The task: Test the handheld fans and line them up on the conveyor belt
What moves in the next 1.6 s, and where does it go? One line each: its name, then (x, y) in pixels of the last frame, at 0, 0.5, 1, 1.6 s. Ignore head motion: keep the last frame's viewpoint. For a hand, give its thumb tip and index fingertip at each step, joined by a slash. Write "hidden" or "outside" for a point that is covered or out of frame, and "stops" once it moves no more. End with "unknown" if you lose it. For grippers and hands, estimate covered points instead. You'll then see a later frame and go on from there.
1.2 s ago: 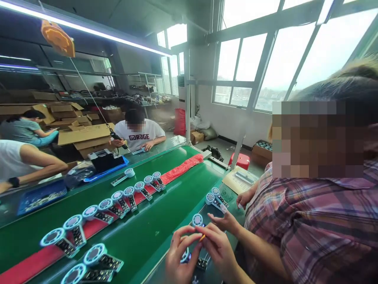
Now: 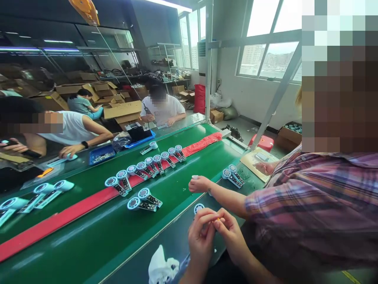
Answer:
small orange piece: (221, 220) (205, 241) (204, 238) (207, 241)
left hand: (215, 222)/(218, 221) (210, 234)/(198, 206) (208, 230)/(203, 216) (213, 230)/(206, 216)
right hand: (213, 222)/(213, 227) (211, 243)/(202, 236) (202, 264)/(191, 256) (210, 259)/(193, 252)

